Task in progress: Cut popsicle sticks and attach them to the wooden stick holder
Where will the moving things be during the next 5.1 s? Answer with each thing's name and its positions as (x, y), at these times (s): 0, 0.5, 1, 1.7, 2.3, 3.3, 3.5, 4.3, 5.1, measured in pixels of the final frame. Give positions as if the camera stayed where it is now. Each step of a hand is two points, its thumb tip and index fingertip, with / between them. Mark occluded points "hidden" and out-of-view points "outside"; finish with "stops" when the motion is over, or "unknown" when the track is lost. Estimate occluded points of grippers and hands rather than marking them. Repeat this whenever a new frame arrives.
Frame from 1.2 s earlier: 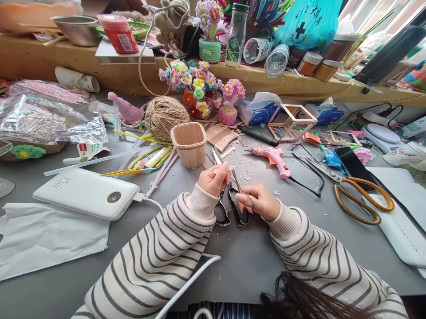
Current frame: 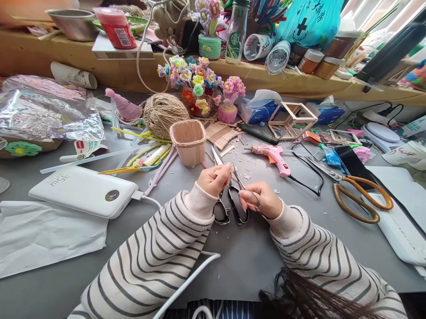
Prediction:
small silver scissors: (240, 184) (239, 185) (267, 175) (263, 174) (247, 166) stops
short popsicle stick piece: (231, 166) (231, 165) (221, 161) (231, 166) (240, 172) (240, 175) stops
left hand: (232, 163)/(224, 186) (230, 160)/(225, 183) (220, 155)/(221, 174) (233, 163)/(233, 179) (240, 172)/(240, 187) (241, 172)/(239, 188) (242, 172)/(239, 190) (243, 172)/(238, 191) (243, 176)/(239, 193)
right hand: (236, 192)/(245, 210) (232, 194)/(242, 209) (263, 178)/(265, 174) (262, 179)/(260, 170) (249, 176)/(241, 172) (248, 178)/(240, 173) (247, 178)/(242, 176) (247, 178)/(246, 177) (247, 178)/(246, 183)

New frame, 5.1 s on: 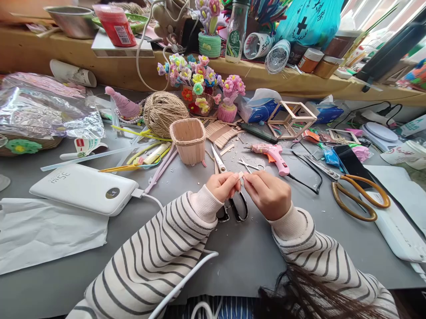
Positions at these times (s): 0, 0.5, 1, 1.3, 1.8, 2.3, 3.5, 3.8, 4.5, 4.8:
left hand: (242, 174)/(238, 191) (239, 172)/(238, 189) (240, 174)/(243, 185) (240, 175)/(245, 182) (243, 180)/(247, 176) (241, 175)/(244, 184) (242, 174)/(243, 187) (245, 176)/(243, 192) (244, 180)/(245, 191) (242, 177)/(244, 189)
right hand: (246, 176)/(245, 181) (247, 176)/(244, 177) (249, 174)/(245, 172) (249, 174)/(246, 173) (249, 177)/(247, 177) (250, 170)/(246, 175) (248, 177)/(246, 179) stops

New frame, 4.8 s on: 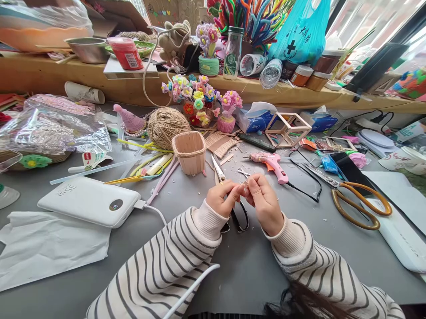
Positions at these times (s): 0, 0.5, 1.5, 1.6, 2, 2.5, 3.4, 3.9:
large black-handled scissors: (222, 179) (222, 179) (222, 179) (222, 179) (225, 185) (228, 188) (234, 187) (239, 181)
short popsicle stick piece: (243, 185) (234, 176) (244, 184) (244, 182) (221, 177) (217, 174) (227, 164) (230, 158)
left hand: (242, 187)/(245, 199) (233, 177)/(235, 189) (243, 185)/(244, 197) (241, 183)/(241, 192) (221, 171)/(222, 184) (214, 174)/(211, 191) (227, 166)/(227, 176) (227, 161)/(227, 173)
right hand: (250, 180)/(248, 190) (260, 169)/(263, 185) (250, 184)/(245, 186) (254, 179)/(248, 180) (223, 209)/(229, 205) (233, 215)/(239, 212) (237, 213)/(233, 210) (252, 199)/(238, 206)

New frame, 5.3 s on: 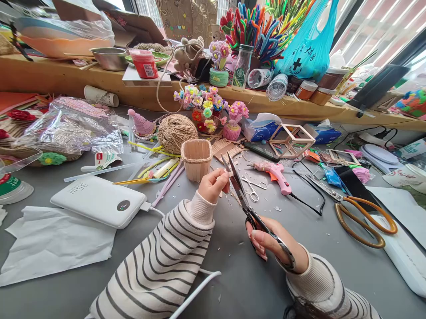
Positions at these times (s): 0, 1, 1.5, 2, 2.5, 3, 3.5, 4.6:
large black-handled scissors: (246, 206) (244, 206) (243, 204) (243, 204) (243, 202) (242, 202) (241, 201) (240, 199)
right hand: (250, 233)/(253, 240) (247, 227)/(255, 240) (248, 231)/(248, 236) (244, 225)/(253, 237) (244, 224)/(252, 235) (240, 222)/(253, 238) (241, 221)/(254, 235) (240, 218)/(254, 236)

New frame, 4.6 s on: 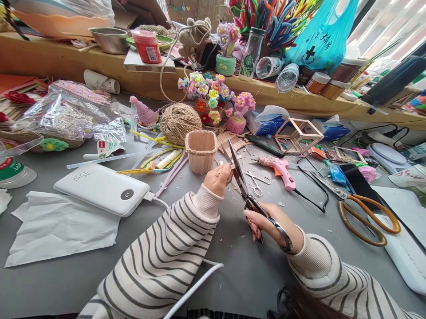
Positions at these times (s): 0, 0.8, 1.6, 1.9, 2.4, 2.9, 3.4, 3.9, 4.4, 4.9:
large black-handled scissors: (245, 192) (246, 192) (248, 189) (248, 189) (248, 189) (248, 190) (246, 188) (248, 187) (253, 182) (251, 182)
short popsicle stick piece: (232, 167) (233, 167) (233, 166) (233, 167) (234, 168) (234, 168) (232, 167) (234, 167) (242, 175) (241, 175)
left hand: (233, 162)/(225, 181) (233, 163)/(225, 182) (233, 163)/(228, 183) (233, 162)/(230, 183) (234, 162)/(228, 183) (235, 163)/(230, 184) (234, 162)/(229, 182) (236, 163)/(229, 183) (242, 168)/(237, 189) (240, 173)/(247, 186)
right hand: (244, 211)/(256, 229) (247, 210)/(258, 224) (249, 206)/(260, 220) (247, 209)/(261, 222) (260, 210)/(254, 218) (246, 209)/(261, 222) (247, 208)/(255, 219) (250, 203)/(254, 219) (244, 197)/(265, 211) (245, 198)/(256, 202)

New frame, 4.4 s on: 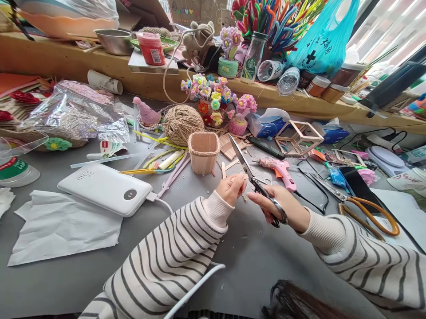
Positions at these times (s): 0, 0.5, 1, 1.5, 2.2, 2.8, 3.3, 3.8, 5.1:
wooden stick holder: (204, 152) (204, 152) (204, 152) (204, 152) (203, 153) (225, 171) (223, 165) stops
short popsicle stick piece: (244, 176) (244, 176) (251, 181) (248, 175) (246, 173) (251, 170) (255, 167) (256, 168) (251, 179)
left hand: (244, 170)/(239, 190) (242, 174)/(249, 187) (244, 182)/(244, 205) (188, 155)/(205, 165) (211, 163)/(194, 147) (227, 166)/(229, 161) (231, 177)/(216, 155) (233, 179)/(218, 154) (232, 177)/(221, 158)
right hand: (247, 198)/(267, 213) (247, 200)/(258, 204) (259, 176)/(253, 180) (257, 171)/(254, 180) (251, 176)/(251, 169) (259, 173)/(260, 167) (261, 172)/(258, 168) (265, 169)/(265, 168) (256, 176)/(263, 173)

